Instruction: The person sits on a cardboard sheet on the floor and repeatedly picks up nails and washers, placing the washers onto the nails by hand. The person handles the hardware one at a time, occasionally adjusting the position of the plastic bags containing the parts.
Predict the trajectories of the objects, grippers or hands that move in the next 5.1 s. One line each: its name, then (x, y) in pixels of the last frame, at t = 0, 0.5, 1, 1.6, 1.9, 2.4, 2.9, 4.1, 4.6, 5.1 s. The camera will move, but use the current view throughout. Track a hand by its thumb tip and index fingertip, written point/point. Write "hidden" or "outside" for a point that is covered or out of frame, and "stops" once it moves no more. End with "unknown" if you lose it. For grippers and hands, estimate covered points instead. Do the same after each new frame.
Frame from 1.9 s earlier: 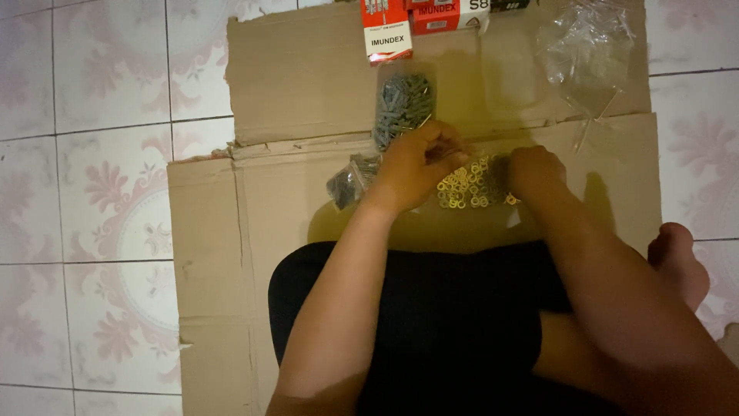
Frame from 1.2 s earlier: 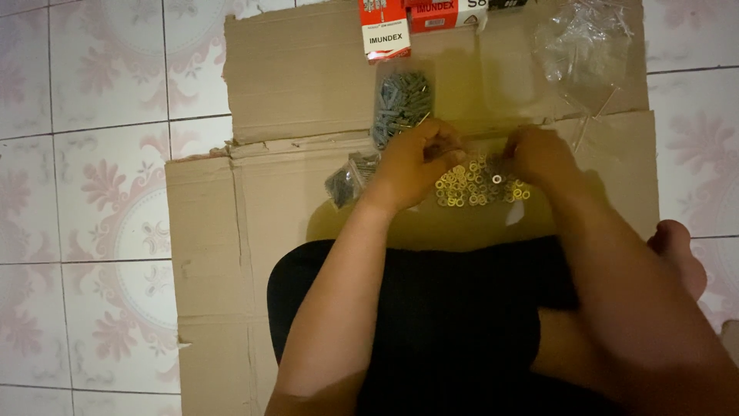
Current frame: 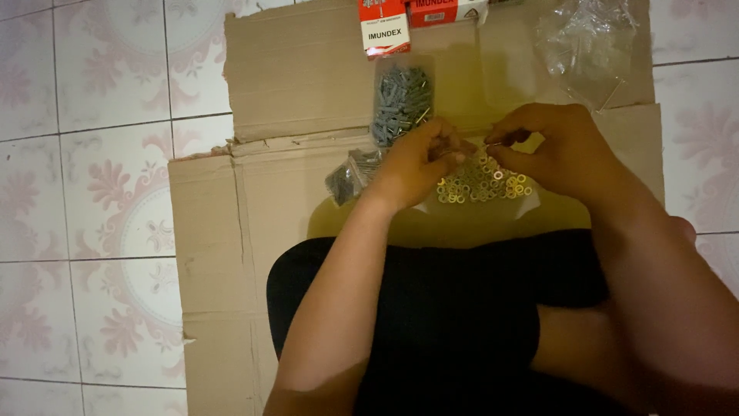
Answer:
right hand: (491, 151)/(491, 138) (490, 148)/(489, 133) (493, 143)/(485, 128) (482, 157)/(483, 141) (494, 135)/(495, 122) (494, 162)/(502, 151) (493, 165)/(497, 157) (478, 165)/(489, 158) (472, 176)/(480, 159) (475, 168)/(489, 165)

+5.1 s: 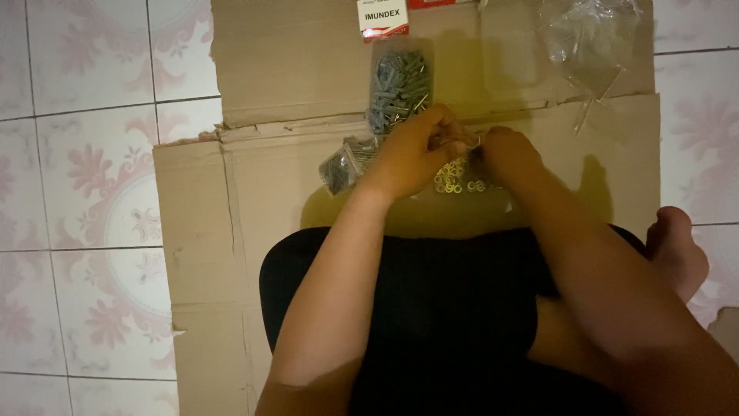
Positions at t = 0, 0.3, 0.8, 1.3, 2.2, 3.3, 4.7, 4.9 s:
small brass washer: hidden hidden (487, 114) (479, 134) (483, 124) (482, 135) hidden hidden
right hand: (475, 157)/(489, 153) (476, 159)/(486, 155) (487, 114)/(498, 102) (485, 136)/(494, 115) (488, 128)/(492, 113) (483, 140)/(490, 127) (492, 125)/(494, 111) (473, 152)/(474, 140)

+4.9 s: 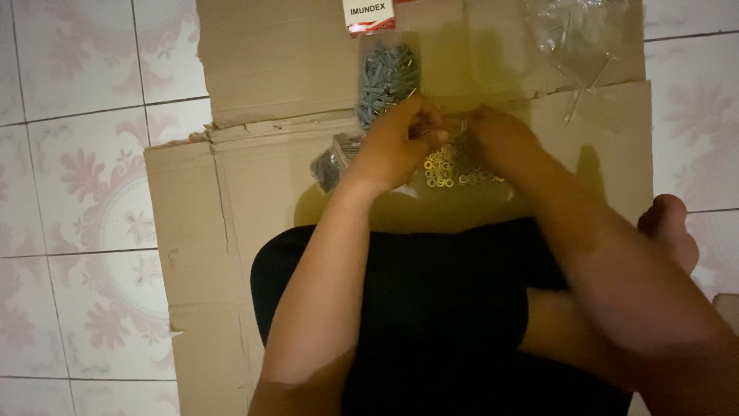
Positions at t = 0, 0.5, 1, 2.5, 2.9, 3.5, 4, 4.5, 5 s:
small brass washer: hidden hidden hidden hidden hidden hidden hidden (493, 103) (475, 130)
right hand: (464, 146)/(465, 133) (457, 166)/(466, 156) (457, 162)/(462, 157) (464, 157)/(465, 147) (475, 176)/(467, 154) (467, 169)/(470, 164) (462, 161)/(470, 161) (490, 113)/(501, 101) (483, 136)/(478, 118)

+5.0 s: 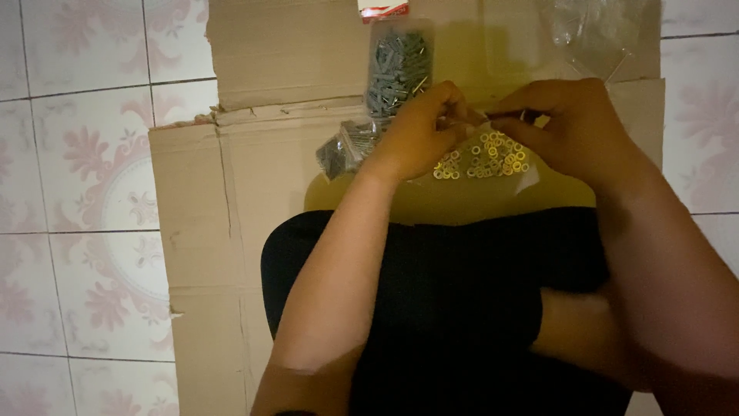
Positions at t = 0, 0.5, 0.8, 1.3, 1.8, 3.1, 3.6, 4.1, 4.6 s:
small clear zip bag: (468, 117) (468, 118) (467, 118) (467, 118) (467, 118) (453, 101) (452, 84) (439, 87) (436, 87)
left hand: (466, 129)/(460, 121) (467, 130)/(463, 121) (467, 131)/(461, 122) (465, 130)/(464, 120) (465, 129)/(461, 122) (451, 87)/(454, 80) (455, 102)/(461, 90) (450, 105)/(455, 84) (448, 107)/(457, 90)
right hand: (496, 124)/(492, 105) (491, 125)/(497, 109) (495, 122)/(499, 103) (494, 116)/(503, 93) (494, 109)/(500, 91) (470, 134)/(465, 116) (482, 102)/(482, 81) (449, 168)/(446, 140) (466, 148)/(464, 142)

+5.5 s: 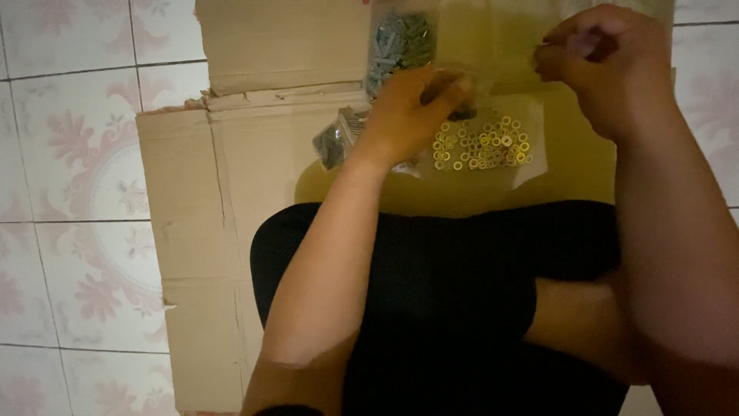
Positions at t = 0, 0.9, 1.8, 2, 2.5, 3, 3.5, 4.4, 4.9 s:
small clear zip bag: (453, 90) (463, 101) (463, 103) (464, 103) (462, 108) (464, 115) (466, 113) (467, 117) (456, 100)
small brass washer: (538, 54) (496, 90) (502, 86) (501, 85) (490, 94) (483, 99) (489, 96) (480, 109) hidden
left hand: (468, 86)/(476, 84) (471, 110)/(471, 104) (467, 103)/(477, 98) (472, 105)/(478, 97) (474, 112)/(479, 100) (480, 123)/(488, 113) (481, 120)/(488, 118) (488, 127)/(464, 146) (452, 98)/(456, 100)
right hand: (533, 52)/(547, 47) (495, 94)/(501, 87) (510, 77)/(514, 69) (508, 81)/(515, 71) (503, 84)/(506, 75) (502, 86)/(496, 86) (502, 88)/(494, 89) (489, 112)/(489, 98) (480, 124)/(479, 115)

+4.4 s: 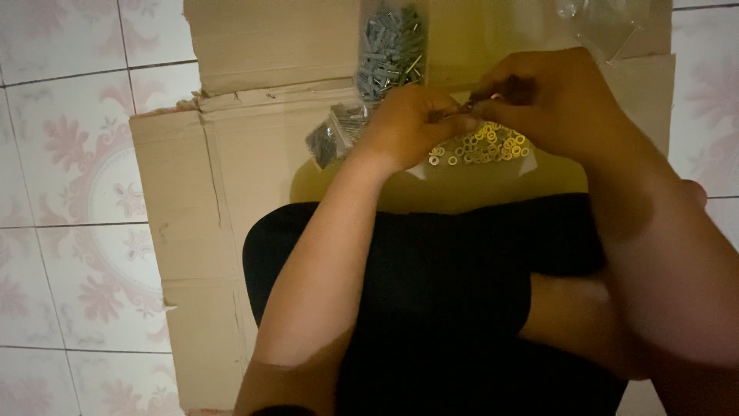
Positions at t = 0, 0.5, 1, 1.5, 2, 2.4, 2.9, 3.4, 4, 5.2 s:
small clear zip bag: (457, 112) (446, 95) (447, 92) (455, 128) (451, 167) (440, 192) (475, 263) (519, 323) (517, 300) (453, 176)
left hand: (479, 122)/(455, 142) (441, 94)/(446, 95) (441, 77)/(450, 78) (443, 126)/(445, 120) (451, 153)/(450, 147) (433, 176)/(439, 162) (470, 264)/(475, 231) (525, 345)/(525, 297) (474, 303)/(457, 245) (445, 187)/(446, 170)
right hand: (481, 106)/(480, 92) (476, 118)/(474, 109) (493, 54)/(481, 63) (487, 107)/(488, 107) (468, 178)/(472, 161) (453, 209)/(463, 181) (513, 270)/(516, 259) (609, 332)/(609, 326) (580, 315)/(606, 268) (562, 96)/(574, 85)

